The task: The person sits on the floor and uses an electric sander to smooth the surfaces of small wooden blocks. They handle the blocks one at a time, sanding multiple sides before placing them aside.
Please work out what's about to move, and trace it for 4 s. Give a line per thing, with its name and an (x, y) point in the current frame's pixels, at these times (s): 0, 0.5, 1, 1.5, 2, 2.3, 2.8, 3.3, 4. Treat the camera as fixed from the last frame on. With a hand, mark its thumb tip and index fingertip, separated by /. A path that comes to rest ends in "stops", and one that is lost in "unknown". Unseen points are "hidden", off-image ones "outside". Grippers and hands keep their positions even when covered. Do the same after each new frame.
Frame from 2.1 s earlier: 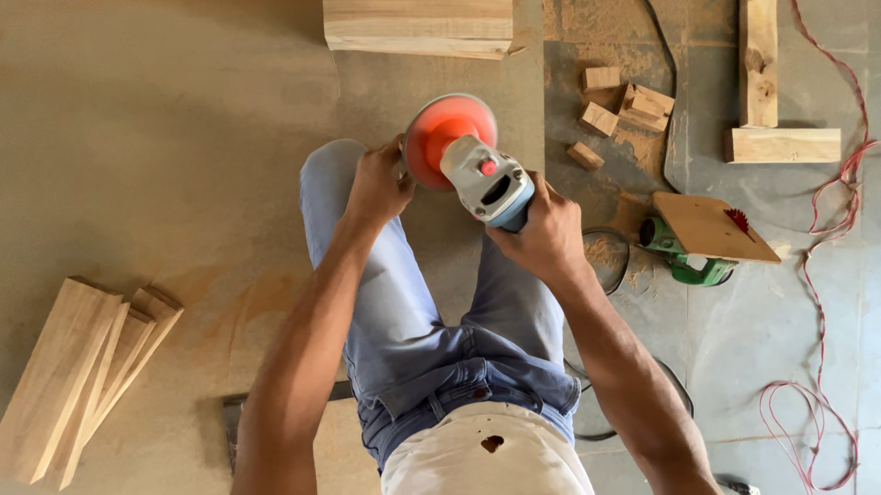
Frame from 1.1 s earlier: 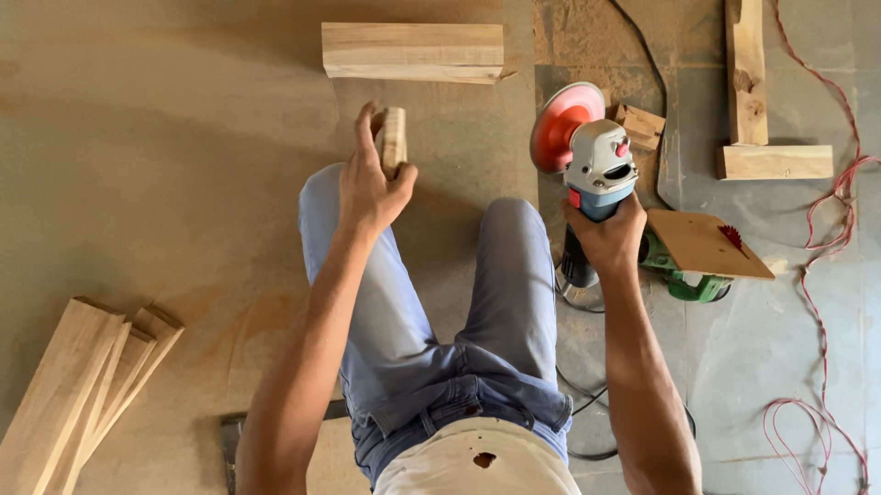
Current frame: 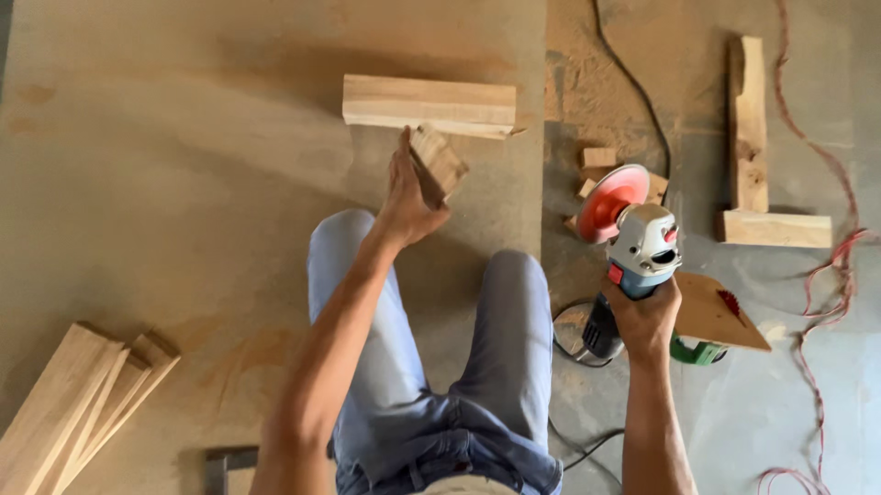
electric sander with red disc: (635, 252) (571, 229) (490, 236) (483, 237) (485, 232) (478, 238) (498, 226) stops
short light wooden plank: (436, 162) (402, 193) (401, 182) (403, 178) (402, 182) (397, 180) (404, 185) stops
left hand: (447, 206)/(395, 130) (436, 225)/(377, 158) (430, 215)/(384, 152) (429, 219)/(386, 153) (431, 220)/(387, 154) (432, 213)/(383, 154) (430, 219)/(382, 156) stops
right hand: (606, 278)/(628, 256) (547, 262)/(574, 233) (486, 270)/(513, 242) (487, 271)/(510, 233) (486, 268)/(512, 237) (482, 273)/(503, 237) (492, 261)/(517, 229) stops

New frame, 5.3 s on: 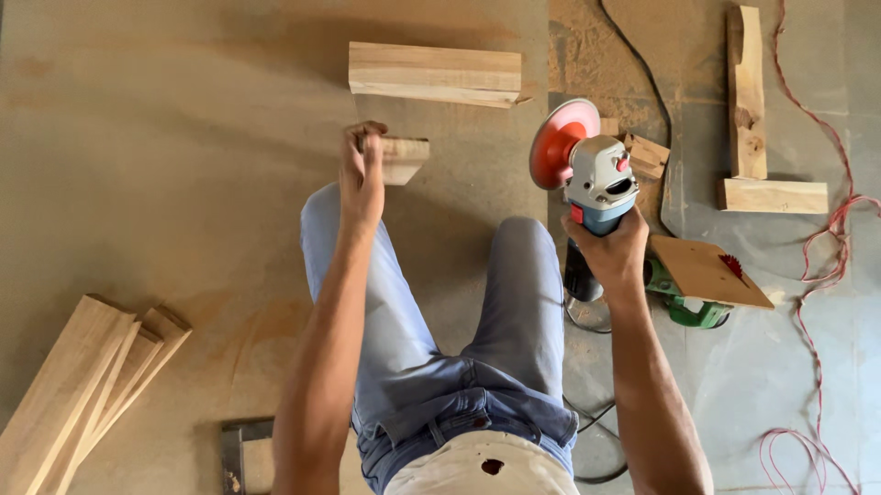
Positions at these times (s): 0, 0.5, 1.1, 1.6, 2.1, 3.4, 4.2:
electric sander with red disc: (595, 186) (565, 197) (512, 235) (500, 238) (500, 234) (544, 207) (612, 208)
short light wooden plank: (398, 155) (416, 192) (420, 188) (417, 187) (416, 189) (415, 189) (406, 188)
left hand: (374, 138)/(378, 134) (413, 133)/(413, 154) (422, 130)/(421, 158) (421, 131)/(420, 158) (418, 131)/(416, 157) (411, 131)/(411, 158) (444, 223)/(378, 153)
right hand: (568, 218)/(590, 196) (544, 238)/(569, 207) (509, 268)/(536, 230) (502, 273)/(528, 231) (503, 270)/(527, 228) (525, 250)/(549, 221) (587, 240)/(598, 224)

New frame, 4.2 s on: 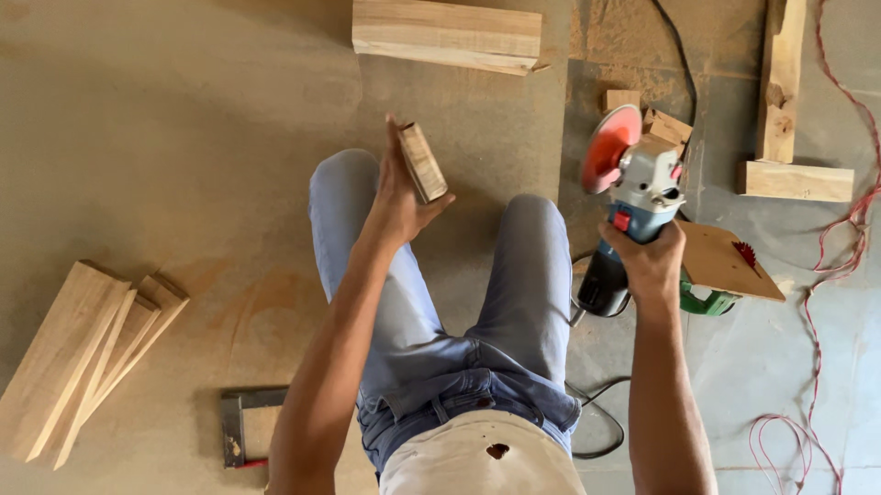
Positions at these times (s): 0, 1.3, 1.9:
electric sander with red disc: (637, 195) hidden (653, 136)
short light wooden plank: (420, 162) (79, 382) (131, 333)
left hand: (456, 201)/(391, 122) (133, 344)/(33, 323) (333, 171)/(288, 123)

